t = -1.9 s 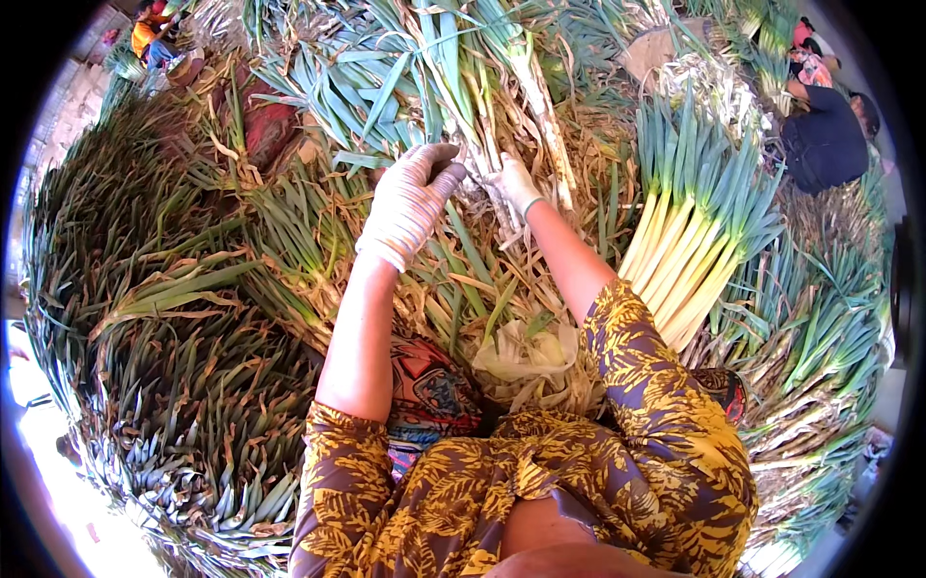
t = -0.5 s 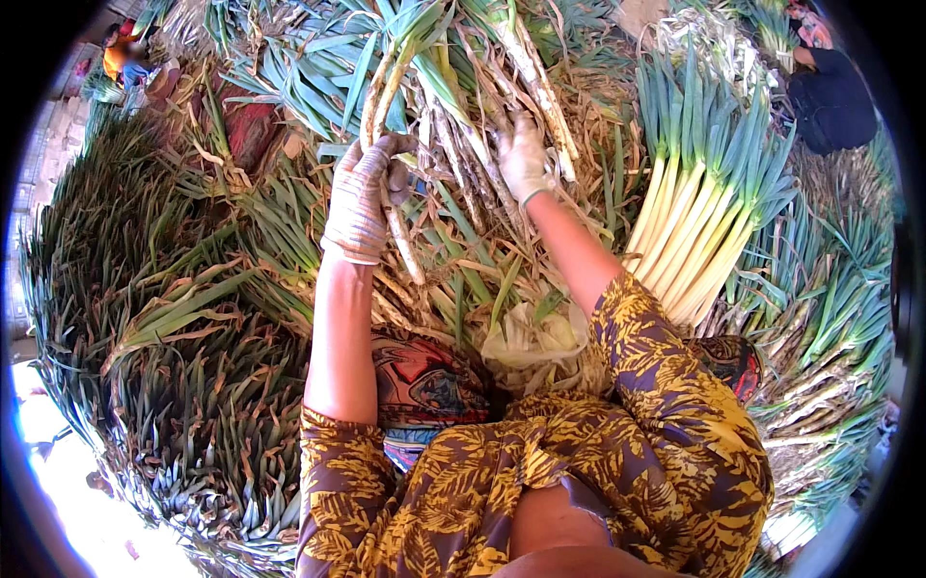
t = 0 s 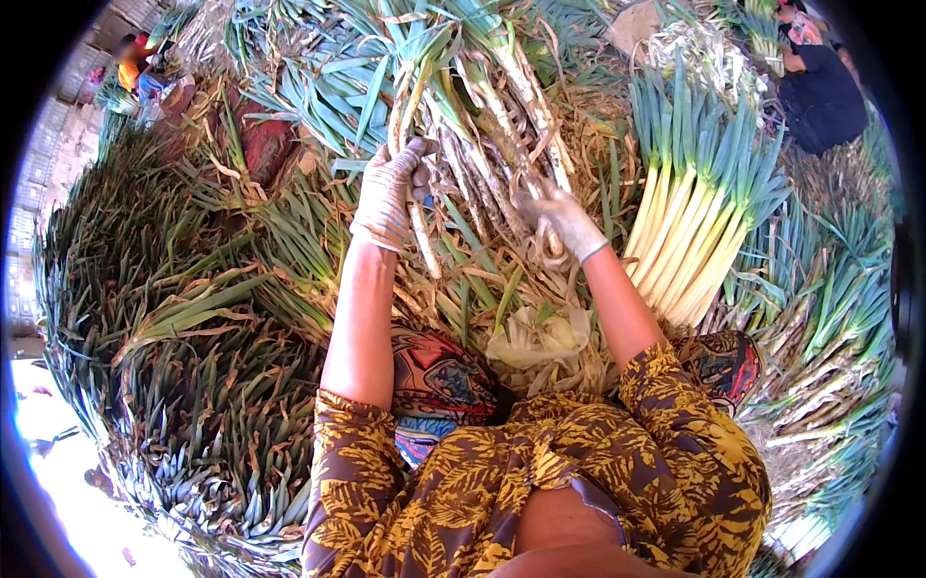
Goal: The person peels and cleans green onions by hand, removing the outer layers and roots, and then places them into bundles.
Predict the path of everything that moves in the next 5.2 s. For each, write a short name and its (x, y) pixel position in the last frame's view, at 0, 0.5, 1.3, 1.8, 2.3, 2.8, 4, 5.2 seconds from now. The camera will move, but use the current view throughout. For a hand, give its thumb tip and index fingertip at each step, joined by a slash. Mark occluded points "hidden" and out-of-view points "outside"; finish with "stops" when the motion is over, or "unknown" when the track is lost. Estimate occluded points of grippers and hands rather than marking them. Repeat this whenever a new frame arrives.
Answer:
bunch of thin green onions: (399, 130) (356, 169) (377, 302) (370, 284) hidden hidden hidden hidden
green onion: (499, 116) (534, 184) (546, 182) (548, 212) (558, 206) (532, 140) (431, 147) (400, 148)
left hand: (419, 141)/(424, 144) (316, 106)/(336, 101) (383, 313)/(386, 311) (447, 364)/(443, 364) (476, 158)/(487, 168) (517, 150)/(518, 134) (396, 120)/(404, 117) (357, 120)/(391, 112)
right hand: (529, 197)/(539, 176) (571, 300)/(575, 277) (592, 288)/(585, 284) (576, 301)/(577, 282) (580, 354)/(594, 312) (565, 299)/(576, 276) (547, 290)/(552, 269) (504, 265)/(510, 261)

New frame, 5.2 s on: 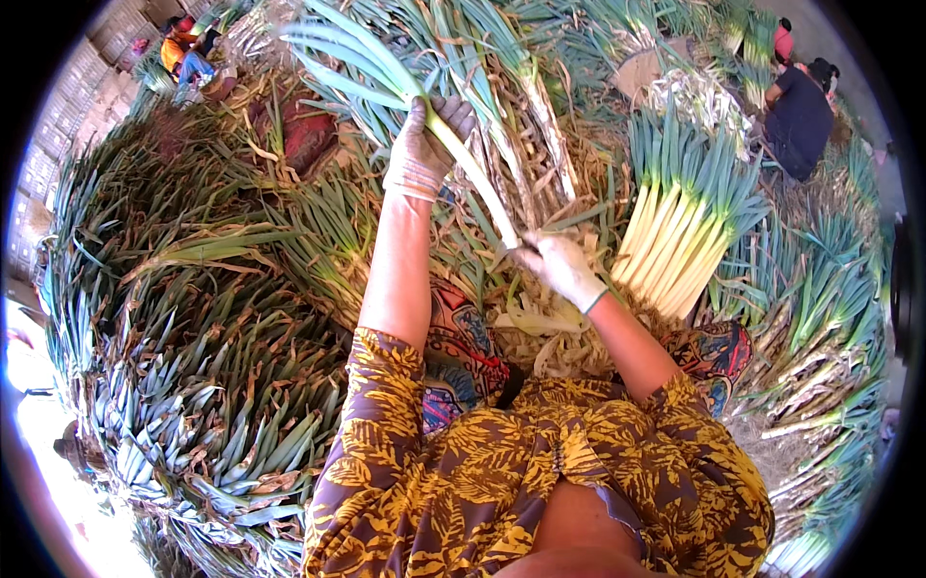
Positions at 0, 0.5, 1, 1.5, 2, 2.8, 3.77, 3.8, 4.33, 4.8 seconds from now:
green onion: (441, 133) (462, 130) (465, 126) (426, 137) (432, 164) (410, 199) (408, 185) (418, 193) (673, 165) (664, 212)
left hand: (410, 100)/(440, 99) (432, 100)/(465, 105) (441, 97)/(470, 99) (376, 95)/(418, 96) (354, 111)/(394, 98) (324, 153)/(352, 142) (329, 141)/(356, 132) (340, 137)/(365, 129) (527, 142)/(531, 135) (528, 158)/(529, 153)
right hand: (522, 251)/(526, 250) (484, 128)/(481, 140) (468, 138)/(484, 129) (530, 137)/(519, 145) (496, 209)/(479, 210) (663, 313)/(643, 315) (486, 271)/(491, 220) (497, 279)/(502, 228) (647, 231)/(663, 219) (625, 264)/(632, 264)

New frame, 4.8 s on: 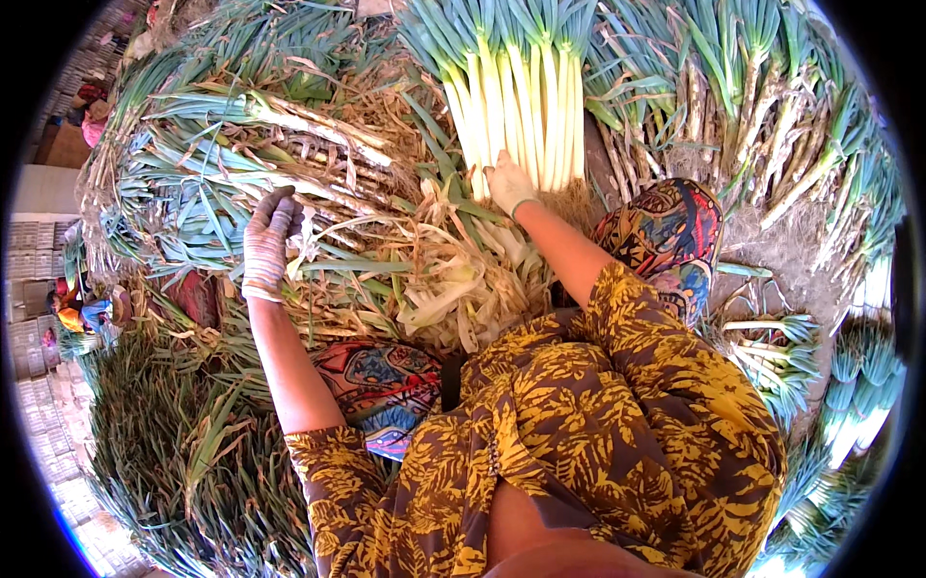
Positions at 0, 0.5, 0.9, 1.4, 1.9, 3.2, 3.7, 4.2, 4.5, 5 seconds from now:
green onion: (489, 87) (491, 106) hidden hidden hidden hidden hidden hidden hidden hidden
green onion: hidden hidden hidden (270, 195) (253, 196) (202, 232) (205, 239) (196, 293) (206, 284) (185, 282)
left hand: (288, 201)/(292, 190) (288, 200)/(294, 188) (296, 207)/(296, 199) (244, 210)/(250, 201) (192, 218)/(194, 206) (256, 191)/(270, 189) (218, 203)/(215, 180) (172, 265)/(174, 255) (169, 281)/(174, 261) (197, 236)/(206, 223)
right hand: (491, 167)/(501, 158) (509, 229)/(515, 235) (476, 259)/(471, 233) (460, 251)/(466, 237) (365, 223)/(367, 209) (371, 222)/(363, 213) (253, 211)/(244, 166) (316, 227)/(321, 224) (406, 264)/(416, 242) (351, 252)/(345, 239)

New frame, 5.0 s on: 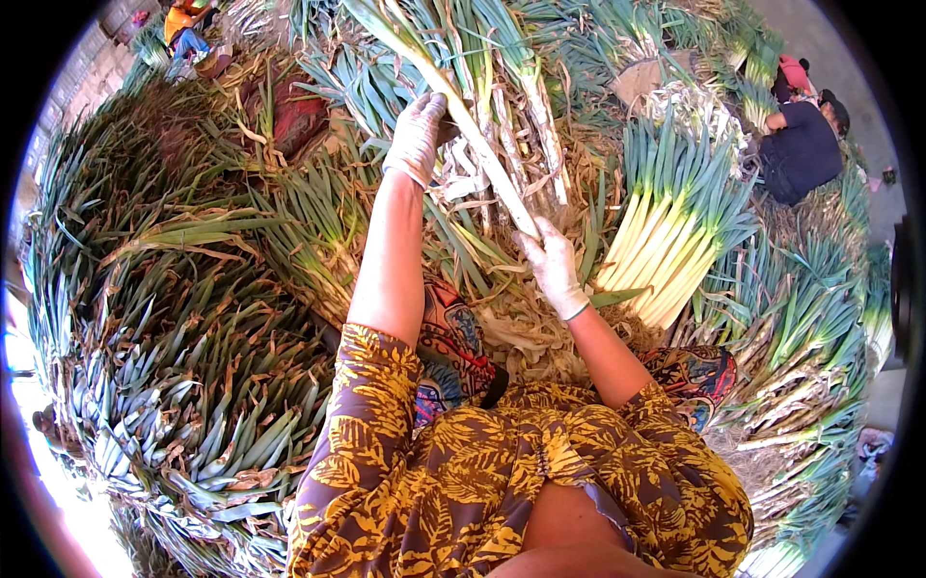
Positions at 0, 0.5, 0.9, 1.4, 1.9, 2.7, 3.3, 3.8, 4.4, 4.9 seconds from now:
green onion: (457, 113) (468, 67) (449, 117) (462, 118) (394, 147) (437, 139) (440, 134) (405, 161) (413, 162) (436, 168)
left hand: (440, 92)/(453, 94) (420, 111)/(416, 104) (423, 87)/(451, 84) (438, 90)/(455, 88) (343, 90)/(372, 91) (414, 75)/(419, 77) (417, 73)/(454, 72) (317, 79)/(347, 81) (328, 74)/(359, 88) (378, 91)/(400, 95)
right hand: (522, 235)/(524, 222) (544, 216)/(558, 196) (503, 209)/(505, 196) (457, 137)/(467, 127) (544, 299)/(541, 289) (458, 168)/(464, 166) (454, 151)/(445, 152) (528, 288)/(536, 288) (521, 269)/(499, 274) (518, 279)/(497, 276)

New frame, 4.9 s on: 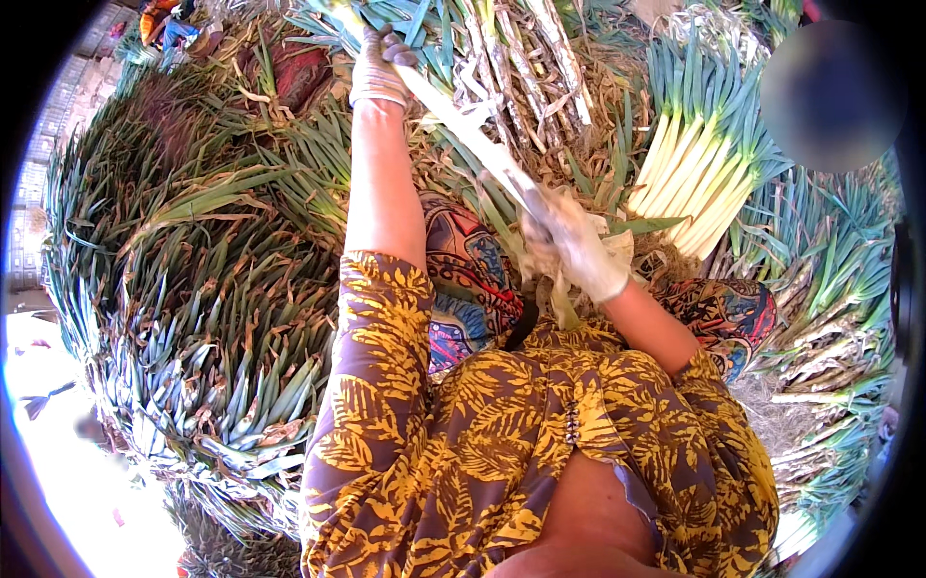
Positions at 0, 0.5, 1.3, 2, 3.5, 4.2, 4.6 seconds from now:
green onion: (422, 90) (394, 55) outside (466, 0) (517, 51) hidden hidden
green onion: hidden hidden hidden hidden hidden (542, 38) (521, 39)
left hand: (364, 28)/(388, 28) (378, 14)/(394, 14) (490, 45)/(488, 59) (506, 40)/(509, 30) (513, 32)/(510, 33) outside (457, 29)/(441, 12)
right hand: (533, 202)/(512, 200) (542, 193)/(551, 154) (564, 141)/(578, 109) (563, 162)/(572, 132) (592, 204)/(586, 190) (564, 196)/(564, 179) (534, 123)/(538, 116)

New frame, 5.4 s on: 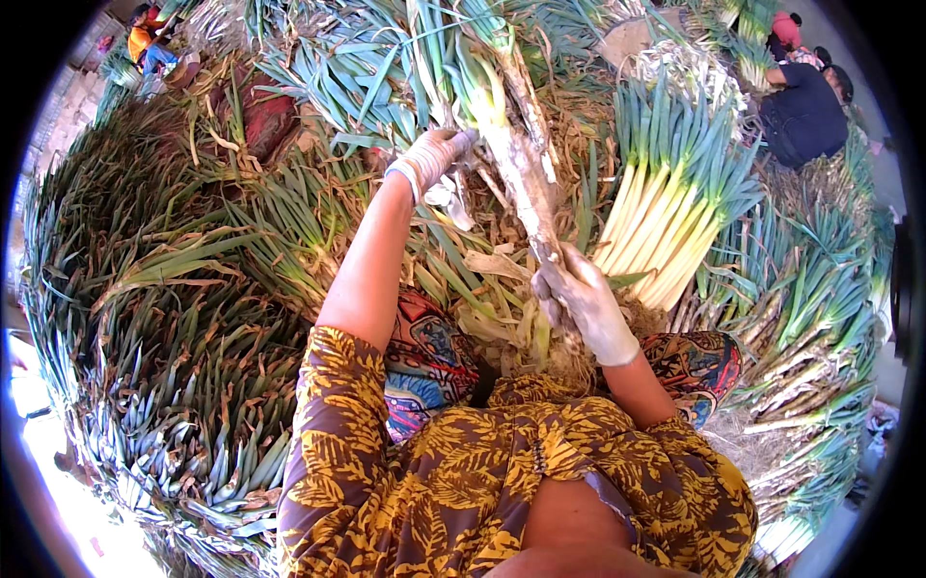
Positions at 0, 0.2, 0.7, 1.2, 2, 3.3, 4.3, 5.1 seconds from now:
green onion: (502, 142) (532, 134) (510, 85) (450, 117) (422, 131) (387, 131) (354, 158) (379, 131)
left hand: (475, 128)/(473, 138) (472, 82)/(518, 98) (519, 194)/(524, 173) (435, 79)/(461, 76) (396, 66)/(421, 72) (327, 71)/(346, 70) (288, 115)/(306, 120) (313, 75)/(337, 72)
right hand: (553, 257)/(541, 249) (559, 277)/(554, 261) (549, 204)/(544, 197) (502, 170)/(502, 157) (475, 155)/(469, 147) (471, 192)/(451, 181) (520, 320)/(518, 310) (448, 188)/(447, 174)

